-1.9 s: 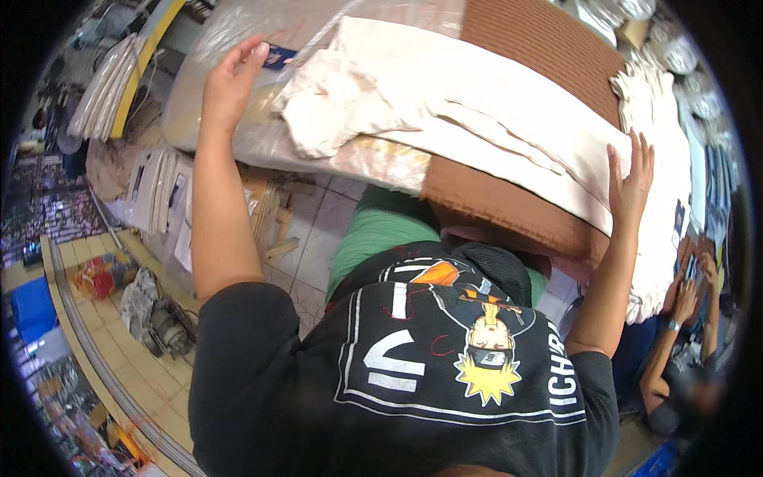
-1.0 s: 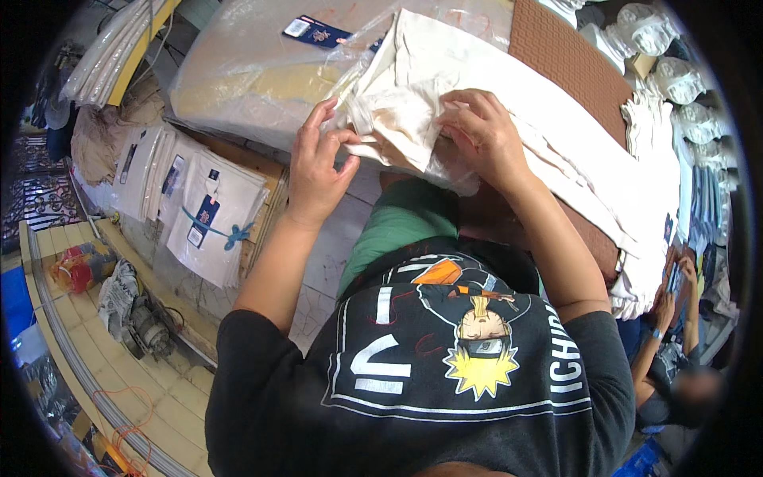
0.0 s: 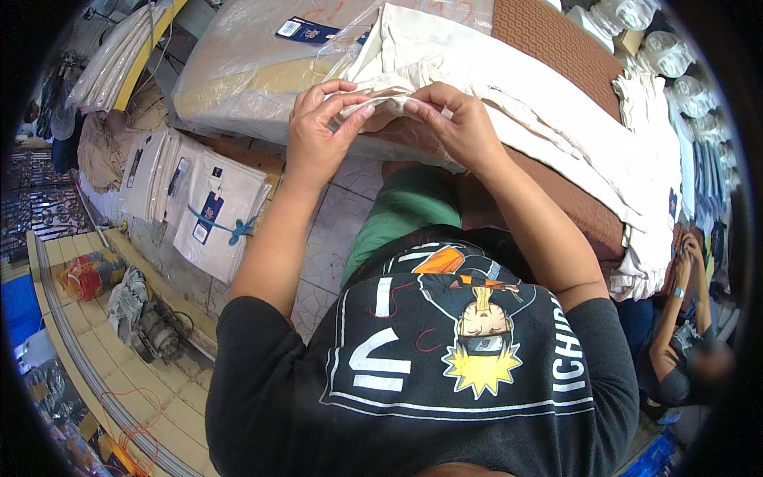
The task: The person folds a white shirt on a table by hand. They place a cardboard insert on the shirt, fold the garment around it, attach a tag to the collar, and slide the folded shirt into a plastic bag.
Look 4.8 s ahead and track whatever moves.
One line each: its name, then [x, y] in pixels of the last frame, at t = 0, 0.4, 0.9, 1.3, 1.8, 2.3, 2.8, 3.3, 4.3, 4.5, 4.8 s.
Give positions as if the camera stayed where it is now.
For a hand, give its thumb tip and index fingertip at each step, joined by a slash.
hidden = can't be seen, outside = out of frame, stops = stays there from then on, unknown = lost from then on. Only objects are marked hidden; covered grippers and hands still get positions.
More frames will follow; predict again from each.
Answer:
cream-white long-sleeved shirt: [489, 83] [493, 80] [494, 82] [492, 84] [489, 98] [489, 84] [493, 87] [493, 94] [491, 99] stops
left hand: [369, 111]/[364, 99] [377, 89]/[372, 81] [366, 63]/[365, 62] [362, 72]/[360, 64] [403, 184]/[404, 171] [436, 162]/[443, 145] [452, 141]/[453, 116] [424, 63]/[421, 67] [383, 106]/[407, 91] [389, 83]/[393, 75] [400, 69]/[394, 65]
right hand: [411, 108]/[413, 104] [420, 88]/[418, 85] [421, 95]/[422, 93] [429, 115]/[422, 105] [448, 171]/[438, 159] [581, 124]/[582, 113] [589, 123]/[591, 110] [579, 107]/[576, 100] [570, 138]/[568, 134] [572, 130]/[568, 121] [560, 127]/[557, 123]

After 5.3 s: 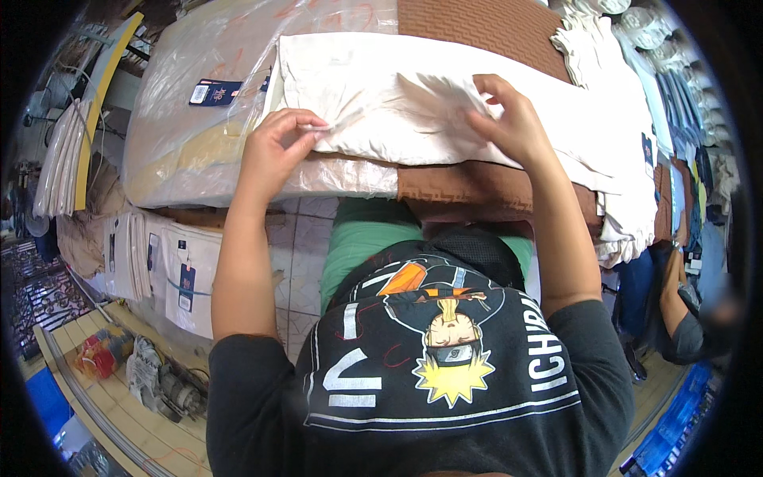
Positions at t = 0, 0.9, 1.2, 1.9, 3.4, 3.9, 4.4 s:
cream-white long-sleeved shirt: [423, 101] [440, 103] [456, 102] [466, 106] [466, 93] [477, 102] [507, 114]
left hand: [313, 138]/[314, 128] [345, 53]/[336, 39] [485, 126]/[493, 114] [490, 57]/[500, 56] [468, 74]/[443, 42] outside outside

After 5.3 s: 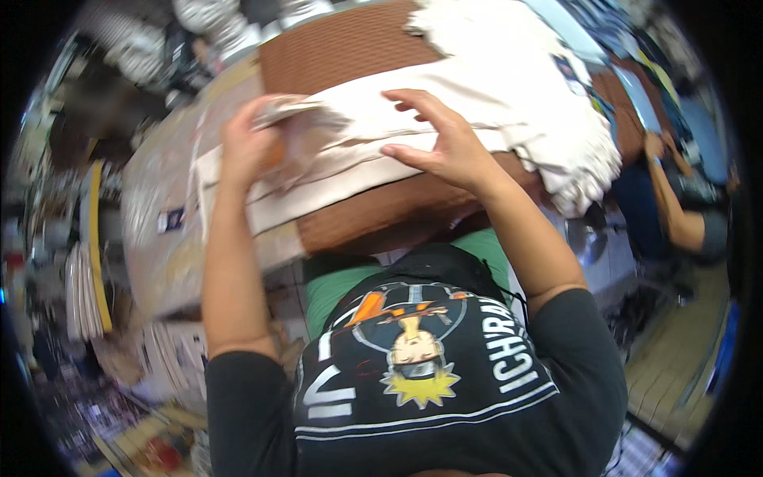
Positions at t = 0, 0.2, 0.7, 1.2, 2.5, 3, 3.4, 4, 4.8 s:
cream-white long-sleeved shirt: [352, 134] [322, 155] [298, 166] [295, 159] [302, 156] [313, 155] [309, 144] [299, 164] [259, 184]
left hand: [256, 135]/[266, 107] [310, 134]/[314, 118] [214, 162]/[213, 155] [272, 191]/[268, 180] [272, 183]/[269, 173] [285, 199]/[280, 189] [267, 168]/[268, 160] [264, 189]/[265, 180] [237, 230]/[239, 222]
right hand: [389, 149]/[389, 94] [345, 146]/[345, 100] [372, 30]/[372, 32] [328, 177]/[318, 154] [372, 134]/[364, 125] [414, 144]/[395, 134] [400, 66]/[404, 57] [335, 5]/[341, 9] [279, 312]/[260, 310]

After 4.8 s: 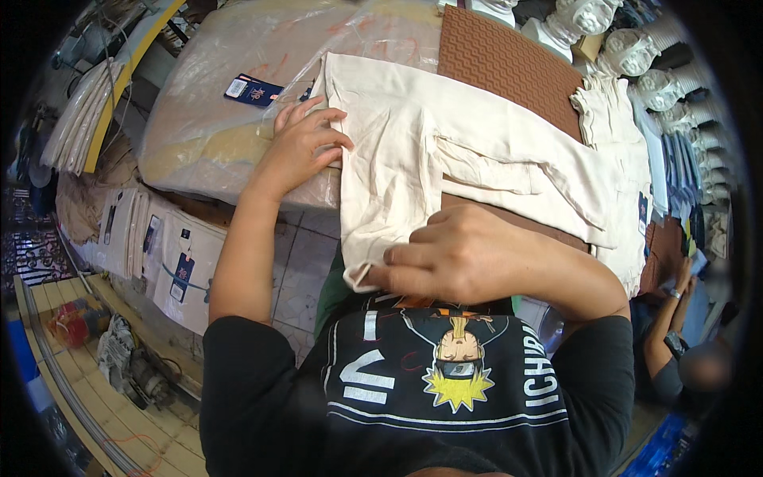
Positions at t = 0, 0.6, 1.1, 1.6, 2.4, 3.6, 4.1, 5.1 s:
cream-white long-sleeved shirt: [447, 137] [456, 140] [486, 147] [516, 158] [512, 161] [450, 138] stops
left hand: [337, 151]/[346, 145] [400, 86]/[403, 67] [455, 145]/[470, 124] [514, 189]/[523, 144] [515, 149]/[516, 133] [326, 63]/[321, 56] [436, 126]/[424, 92] [466, 110]/[464, 81]
right hand: [417, 282]/[393, 269] [539, 129]/[538, 121] [583, 173]/[589, 160] [600, 215]/[600, 207] [613, 209]/[609, 202] [539, 130]/[540, 110] [499, 135]/[498, 109] [584, 152]/[583, 152]

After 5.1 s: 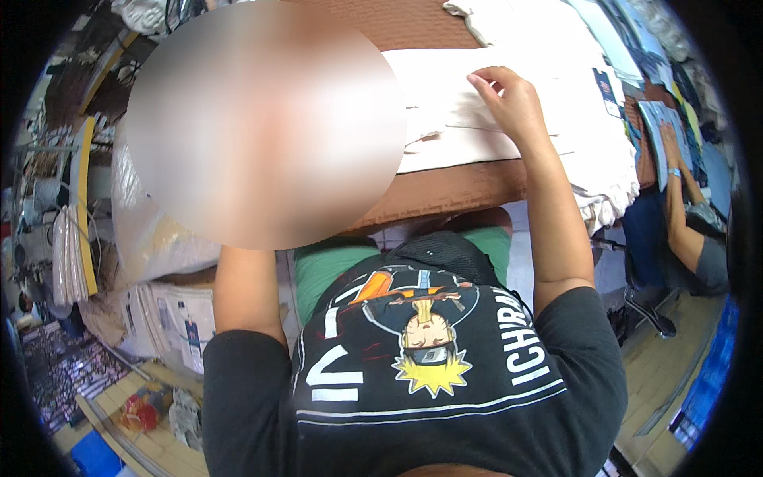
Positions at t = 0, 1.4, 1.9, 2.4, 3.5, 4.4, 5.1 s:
cream-white long-sleeved shirt: [399, 113] [354, 119] [385, 104] [401, 106] [394, 116] [361, 126] [360, 120]
left hand: [304, 115]/[293, 87] [337, 174]/[333, 136] [429, 122]/[423, 85] [429, 131]/[426, 88] [502, 161]/[501, 117] [424, 82]/[420, 78] [402, 81]/[389, 67]
right hand: [473, 79]/[478, 79] [471, 120]/[464, 106] [545, 115]/[555, 124] [546, 117]/[553, 123] [525, 96]/[541, 102] [515, 134]/[515, 92] [456, 158]/[452, 139]

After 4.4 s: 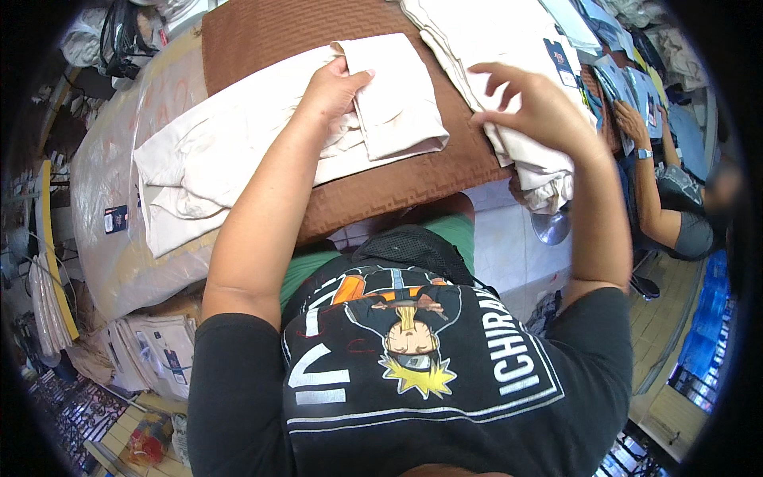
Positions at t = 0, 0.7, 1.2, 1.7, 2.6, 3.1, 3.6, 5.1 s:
cream-white long-sleeved shirt: [310, 125] [298, 121] [295, 126] [298, 123] [291, 132] [291, 130] stops
left hand: [374, 70]/[369, 66] [349, 72]/[336, 58] [336, 76]/[319, 58] [336, 71]/[316, 47] [355, 131]/[343, 84] [354, 131]/[347, 91] [359, 135]/[345, 90] [333, 106]/[342, 91]
right hand: [478, 116]/[475, 70] [415, 149]/[408, 130] [396, 163]/[390, 153] [424, 140]/[420, 129] [432, 100]/[431, 93] [353, 119]/[358, 108] [368, 101]/[373, 99] [592, 117]/[598, 125]

